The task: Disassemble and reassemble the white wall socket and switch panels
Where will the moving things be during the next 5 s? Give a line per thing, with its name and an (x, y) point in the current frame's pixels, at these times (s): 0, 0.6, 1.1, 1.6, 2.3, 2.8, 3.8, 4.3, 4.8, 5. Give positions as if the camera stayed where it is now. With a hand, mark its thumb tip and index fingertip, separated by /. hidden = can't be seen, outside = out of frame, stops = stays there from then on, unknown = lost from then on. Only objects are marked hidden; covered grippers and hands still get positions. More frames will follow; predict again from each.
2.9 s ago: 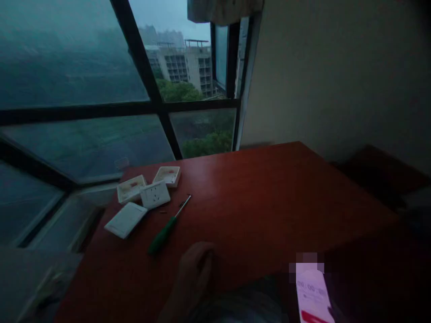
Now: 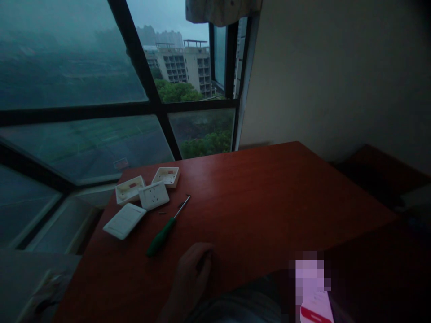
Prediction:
left hand: (208, 256)/(215, 252) (208, 256)/(215, 252) (207, 256)/(214, 251) (208, 256)/(215, 252) (208, 256)/(215, 251) (207, 256)/(215, 252) (210, 260)/(218, 257) (211, 260)/(219, 256) (178, 242)/(185, 230) (172, 228)/(177, 218)

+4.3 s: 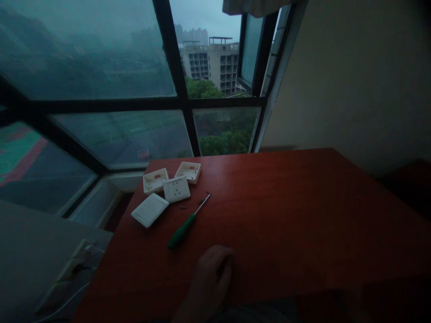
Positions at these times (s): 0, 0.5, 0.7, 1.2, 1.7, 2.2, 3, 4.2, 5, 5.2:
green-handled screwdriver: (189, 222) (189, 222) (189, 222) (189, 222) (192, 219) (184, 226) (185, 225) (229, 206) (253, 197) (254, 196)
white plastic mounting box: (189, 172) (189, 172) (189, 172) (189, 172) (189, 172) (189, 172) (189, 172) (189, 172) (192, 171) (196, 168)
left hand: (228, 262)/(236, 259) (197, 237)/(204, 226) (191, 222)/(196, 213) (192, 199)/(196, 194) (192, 229)/(193, 224) (184, 234)/(184, 232) (188, 232)/(189, 227) (233, 215)/(233, 210) (197, 180)/(200, 164) (204, 175)/(204, 159)

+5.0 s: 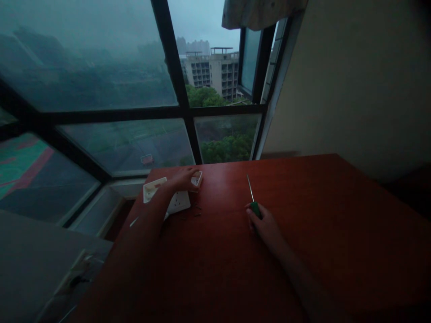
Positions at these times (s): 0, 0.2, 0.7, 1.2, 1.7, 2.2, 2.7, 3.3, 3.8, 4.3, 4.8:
green-handled screwdriver: (255, 208) (255, 208) (258, 209) (255, 212) (257, 213) (258, 211) (256, 214) (256, 213) (260, 209) (261, 209) (268, 207)
white plastic mounting box: (193, 179) (197, 176) (239, 215) (239, 225) (239, 227) (245, 219) stops
white wall socket with dark base: (178, 202) (178, 202) (178, 202) (178, 202) (178, 202) (178, 202) (178, 202) (179, 199) (179, 198) (181, 198) (212, 243)
left hand: (198, 189)/(201, 172) (205, 184)/(205, 167) (251, 234)/(244, 202) (232, 245)/(228, 209) (233, 248)/(227, 210) (195, 222)/(197, 209) (183, 222)/(185, 211) (181, 211)/(183, 189) (180, 208)/(184, 188) (182, 207)/(184, 185) (212, 256)/(213, 222)
right hand: (247, 209)/(246, 210) (248, 209)/(247, 210) (250, 212)/(249, 210) (249, 217)/(246, 208) (250, 216)/(249, 209) (251, 215)/(250, 210) (250, 217)/(247, 211) (250, 216)/(247, 210) (254, 212)/(252, 208) (256, 211)/(254, 207) (262, 207)/(261, 204)

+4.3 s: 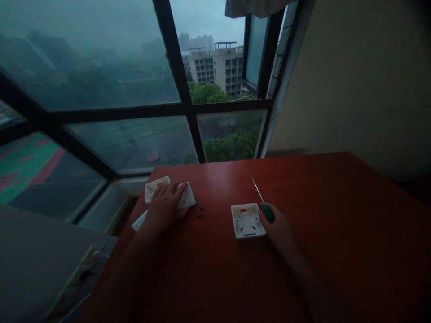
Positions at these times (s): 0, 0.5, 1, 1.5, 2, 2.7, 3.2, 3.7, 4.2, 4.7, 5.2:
green-handled screwdriver: (266, 209) (273, 208) (270, 285) (266, 290) (266, 292) (264, 291) (265, 289) (271, 291) (273, 289) (281, 229) (264, 218)
white wall socket with dark base: (183, 197) (215, 244) (217, 243) (217, 244) (218, 244) (217, 241) (222, 245) (222, 247) (222, 247) (225, 249) (219, 251)
left hand: (185, 206)/(187, 184) (215, 257)/(216, 222) (219, 257)/(218, 222) (219, 255)/(218, 222) (220, 257)/(221, 222) (220, 253)/(219, 220) (227, 256)/(225, 221) (216, 210)/(215, 187) (217, 205)/(224, 187) (231, 271)/(226, 223) (221, 266)/(222, 228)
right hand: (260, 211)/(259, 207) (267, 208)/(266, 204) (273, 301)/(266, 277) (271, 305)/(262, 281) (272, 305)/(261, 281) (269, 305)/(260, 279) (270, 299)/(262, 282) (274, 298)/(268, 285) (278, 298)/(272, 283) (278, 234)/(276, 226) (261, 222)/(259, 216)

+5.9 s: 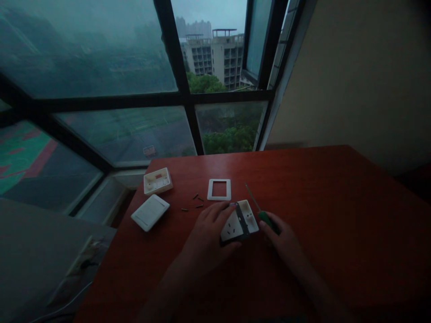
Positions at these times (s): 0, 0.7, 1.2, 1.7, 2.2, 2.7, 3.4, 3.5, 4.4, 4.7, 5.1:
white plastic mounting box: (245, 219) (242, 219) (241, 220) (241, 220) (241, 220) (240, 221) (239, 222) (239, 222) (240, 227) stops
white wall socket with dark base: (232, 224) (239, 219) (238, 219) (238, 221) (237, 219) (237, 220) (237, 220) (237, 220) (236, 227) stops
left hand: (234, 244)/(237, 208) (245, 241)/(245, 203) (238, 237)/(241, 207) (239, 243)/(242, 209) (238, 237)/(241, 204) (238, 238)/(241, 207) (237, 241)/(240, 209) (237, 239)/(240, 209) (238, 247)/(238, 212) stops

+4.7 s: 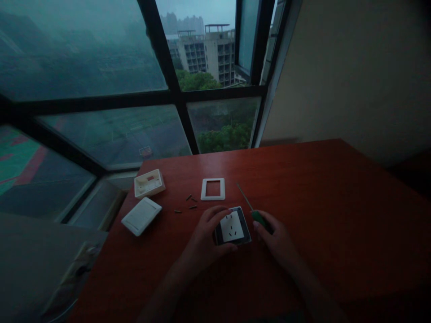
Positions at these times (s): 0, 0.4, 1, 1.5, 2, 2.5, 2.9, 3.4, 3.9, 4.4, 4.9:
green-handled screwdriver: (256, 215) (256, 216) (254, 221) (253, 221) (252, 225) stops
left hand: (234, 247)/(233, 212) (233, 246)/(234, 213) (232, 246)/(234, 213) (232, 245)/(231, 210) (234, 246)/(235, 219) (236, 250)/(241, 212) (236, 246)/(242, 208) (235, 247)/(242, 209) (232, 246)/(236, 210) (236, 250)/(238, 212) (235, 251)/(238, 213)
right hand: (255, 221)/(251, 214) (255, 221)/(251, 214) (250, 230)/(248, 217) (249, 231)/(247, 217) (248, 239)/(247, 219) (248, 241)/(247, 219) (248, 234)/(246, 216) (249, 233)/(246, 217) (248, 235)/(245, 218) (248, 234)/(245, 217) (247, 244)/(245, 218)

